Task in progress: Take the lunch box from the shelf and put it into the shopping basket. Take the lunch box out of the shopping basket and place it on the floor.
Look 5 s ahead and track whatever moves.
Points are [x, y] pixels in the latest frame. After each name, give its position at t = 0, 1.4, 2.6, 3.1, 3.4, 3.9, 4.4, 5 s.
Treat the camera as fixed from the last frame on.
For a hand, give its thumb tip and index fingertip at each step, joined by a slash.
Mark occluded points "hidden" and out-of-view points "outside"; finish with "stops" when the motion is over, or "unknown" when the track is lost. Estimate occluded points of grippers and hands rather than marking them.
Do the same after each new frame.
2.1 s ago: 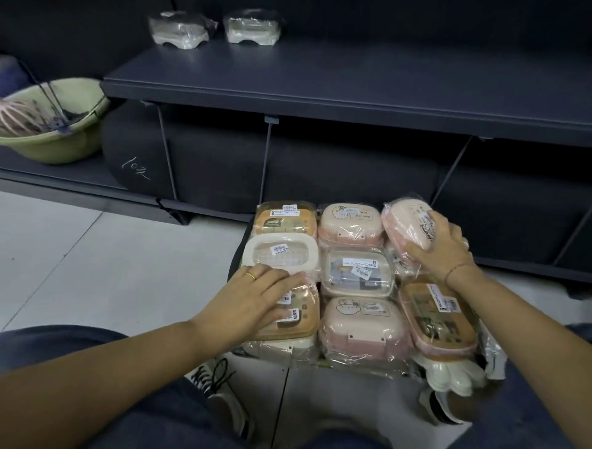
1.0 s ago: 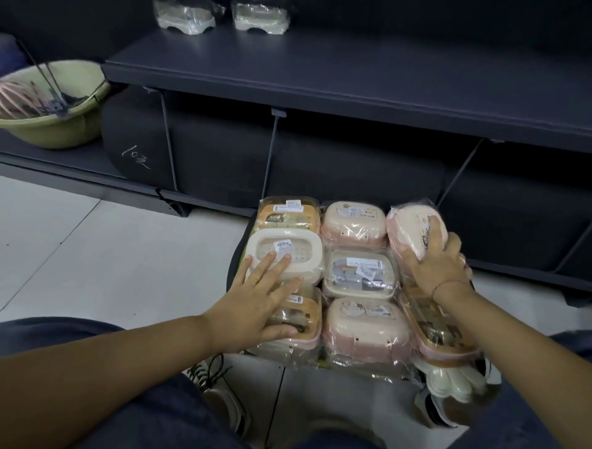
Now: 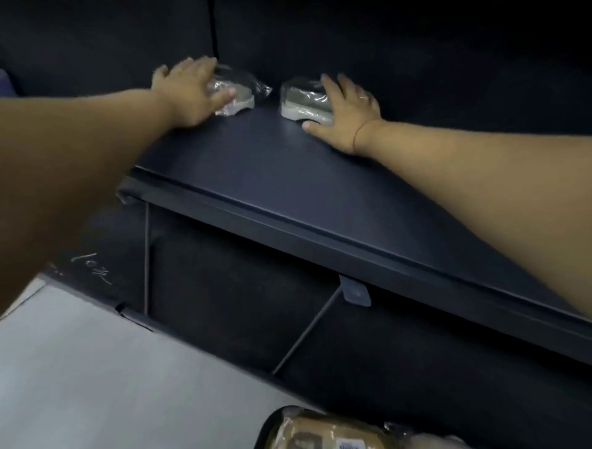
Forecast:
clear-lid bunny lunch box: [229, 93] outside outside hidden hidden outside outside outside
greenish clear-lid lunch box: [307, 102] outside outside hidden outside outside outside outside
green shopping basket: [342, 435] [342, 435] outside outside outside outside outside outside
left hand: [231, 90]/[210, 58] outside outside unknown
right hand: [303, 123]/[324, 74] outside outside outside outside outside outside outside

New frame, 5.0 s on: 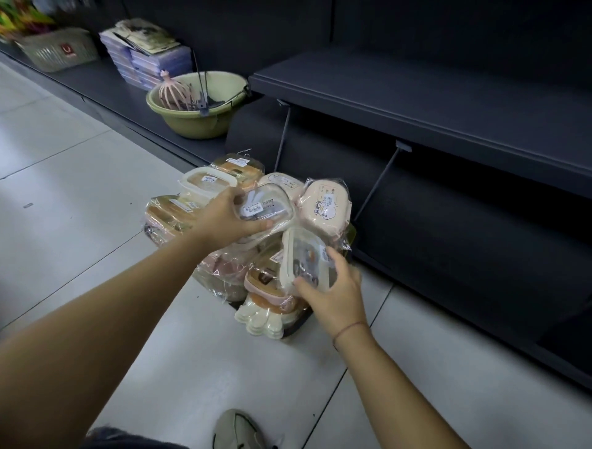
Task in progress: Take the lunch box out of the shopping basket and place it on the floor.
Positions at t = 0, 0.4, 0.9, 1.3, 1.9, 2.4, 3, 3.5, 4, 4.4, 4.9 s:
clear-lid bunny lunch box: [264, 209] [278, 219] [322, 233] [337, 244] [418, 345] [392, 323] [377, 311] stops
greenish clear-lid lunch box: [306, 262] [338, 270] [386, 323] [389, 317] [405, 318] hidden hidden hidden hidden hidden hidden
pink cartoon lunch box: [325, 206] [325, 206] [325, 206] [325, 206] [325, 206] [325, 206] [325, 206] [325, 213] [426, 299] [468, 390] [448, 366]
amber-lid lunch box: [268, 278] [268, 278] [268, 278] [268, 278] [268, 278] [268, 278] [268, 278] [285, 269] [288, 281] [374, 296] [381, 358]
left hand: [273, 225]/[247, 194] [298, 240]/[272, 202] [342, 256]/[319, 200] [358, 264]/[343, 207] [390, 308]/[355, 252] [355, 315]/[338, 264] [370, 328]/[364, 291] [313, 266]/[265, 247] [310, 285]/[278, 261] [379, 317]/[370, 271] [381, 367]/[385, 340]
right hand: [292, 277]/[321, 243] [329, 273]/[353, 263] [394, 348]/[399, 313] [382, 330]/[396, 305] [447, 334]/[436, 338] [411, 310]/[408, 320] [395, 277]/[404, 278] [316, 217]/[328, 228] [446, 322]/[441, 305] [491, 397]/[493, 387] [453, 364]/[486, 359]

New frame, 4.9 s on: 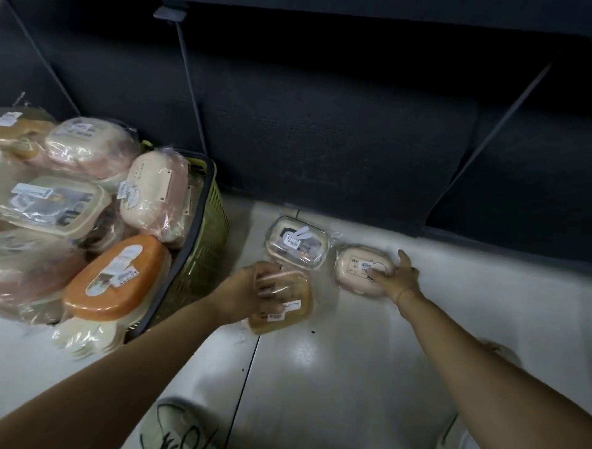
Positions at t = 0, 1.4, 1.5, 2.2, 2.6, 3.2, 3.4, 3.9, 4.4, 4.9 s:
pink cartoon lunch box: [364, 270] [345, 277] [345, 277] [345, 277] [345, 277] [345, 277] hidden hidden hidden hidden
pink cartoon lunch box: [154, 193] [154, 193] [154, 193] [158, 185] [294, 242] [382, 276] [363, 268] [358, 261] [354, 253] [350, 262]
orange carrot-shaped lunch box: [116, 280] [116, 280] [116, 280] [128, 277] [115, 277] [336, 356] [340, 373] [348, 357] [366, 314] [361, 314]
left hand: [278, 312]/[281, 279] [184, 274]/[184, 256] [113, 262]/[107, 244] [148, 291]/[91, 255] [124, 300]/[95, 245] [336, 363]/[330, 325] [336, 380]/[332, 343] [333, 381]/[332, 327] [345, 329]/[348, 285] [271, 315]/[267, 266]
right hand: [365, 269]/[397, 250] [257, 225]/[267, 218] [189, 204]/[204, 191] [139, 193]/[188, 177] [313, 252]/[315, 244] [399, 269]/[402, 263] [379, 255]/[383, 251] [368, 260]/[377, 264] [366, 251]/[381, 254] [382, 256]/[392, 259]

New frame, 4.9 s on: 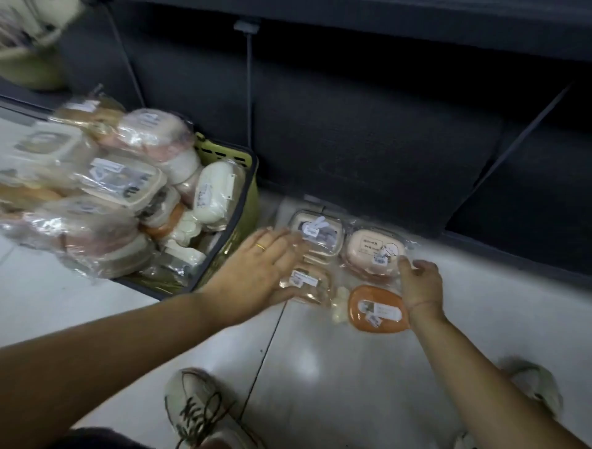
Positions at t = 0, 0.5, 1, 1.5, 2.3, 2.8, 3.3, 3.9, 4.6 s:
clear-lid cream lunch box: [120, 180] [120, 180] [145, 183] [334, 227] [308, 226] [314, 229] stops
pink bear lunch box: [83, 225] [105, 227] [116, 231] [129, 212] [207, 225] [292, 260] [383, 254] [374, 255] [373, 262]
left hand: [302, 290]/[300, 249] [71, 209]/[32, 207] [84, 218]/[74, 214] [102, 212]/[99, 209] [179, 222]/[177, 212] [266, 259]/[263, 236] [334, 244]/[325, 211] [341, 254]/[330, 220] [324, 244]/[312, 212]
right hand: [402, 255]/[411, 260] [153, 169]/[178, 175] [121, 172]/[162, 182] [345, 233]/[346, 232] [316, 220]/[328, 241] [313, 251]/[306, 252] [395, 243]/[404, 244] [384, 236]/[389, 238] [389, 246]/[411, 243]

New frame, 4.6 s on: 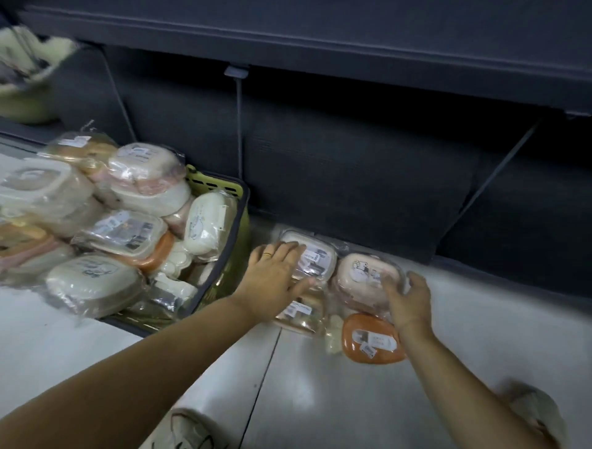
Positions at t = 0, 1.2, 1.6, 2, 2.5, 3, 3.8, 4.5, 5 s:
pink flower-print lunch box: [145, 166] [154, 169] [368, 268] [378, 279] [382, 279] stops
pale green lunch box: [94, 284] [102, 286] [185, 285] [274, 284] [394, 283] [440, 319] [422, 316] stops
pale green cartoon lunch box: [210, 225] [210, 225] [210, 225] [210, 225] [210, 225] [210, 225] [210, 225] [207, 228] [197, 247]
clear-lid puppy lunch box: [124, 232] [124, 232] [124, 232] [124, 232] [124, 232] [124, 232] [124, 232] [132, 236] [135, 244]
left hand: [317, 274]/[304, 241] [94, 262]/[71, 272] unknown
right hand: [381, 273]/[403, 268] [145, 170]/[171, 177] [403, 261]/[387, 257] [398, 289]/[394, 292] [469, 298]/[416, 296] [460, 320]/[461, 315] [468, 277]/[453, 286] [189, 229]/[207, 185] [182, 238]/[203, 207]

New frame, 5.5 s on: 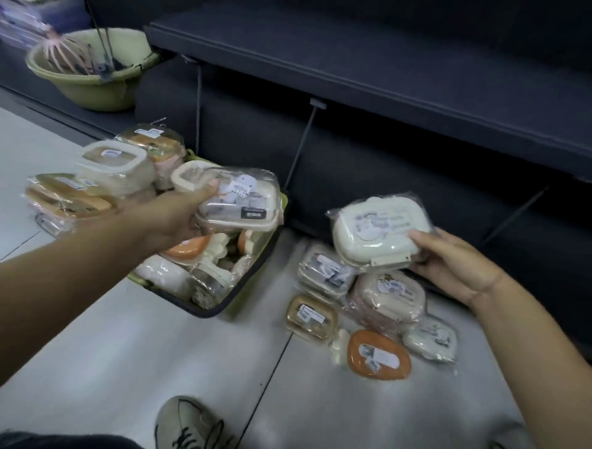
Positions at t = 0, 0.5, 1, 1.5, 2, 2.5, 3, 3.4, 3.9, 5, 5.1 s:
pale green cartoon lunch box: [381, 231] [466, 344] [434, 334] [443, 335] stops
clear-lid puppy lunch box: [238, 199] [391, 283] [372, 278] [349, 261] [324, 257] [333, 261] stops
white-rimmed lunch box: [112, 161] [112, 161] [112, 161] [112, 161] [112, 161] [112, 161] [112, 164] [144, 167] [547, 314] [578, 384] [578, 384]
amber-lid pink lunch box: [68, 197] [68, 197] [68, 197] [68, 197] [68, 197] [68, 197] [80, 206] [94, 220] [313, 250] [445, 310] [435, 306]
left hand: [222, 183]/[225, 197] [393, 273]/[373, 274] [366, 270]/[364, 275] [352, 250]/[342, 256] [272, 275]/[261, 234] [243, 245]/[240, 215] [66, 171]/[46, 187] [73, 189]/[81, 201] [317, 227]/[313, 231] [462, 297]/[429, 291] [447, 297]/[421, 291]
right hand: [407, 236]/[393, 228] [486, 359]/[490, 351] [451, 341]/[467, 351] [342, 288]/[356, 224] [320, 268]/[333, 225] [286, 230]/[307, 192] [110, 149]/[142, 171] [162, 166]/[170, 172] outside/[564, 310] [544, 336]/[540, 338] [524, 300]/[503, 313]

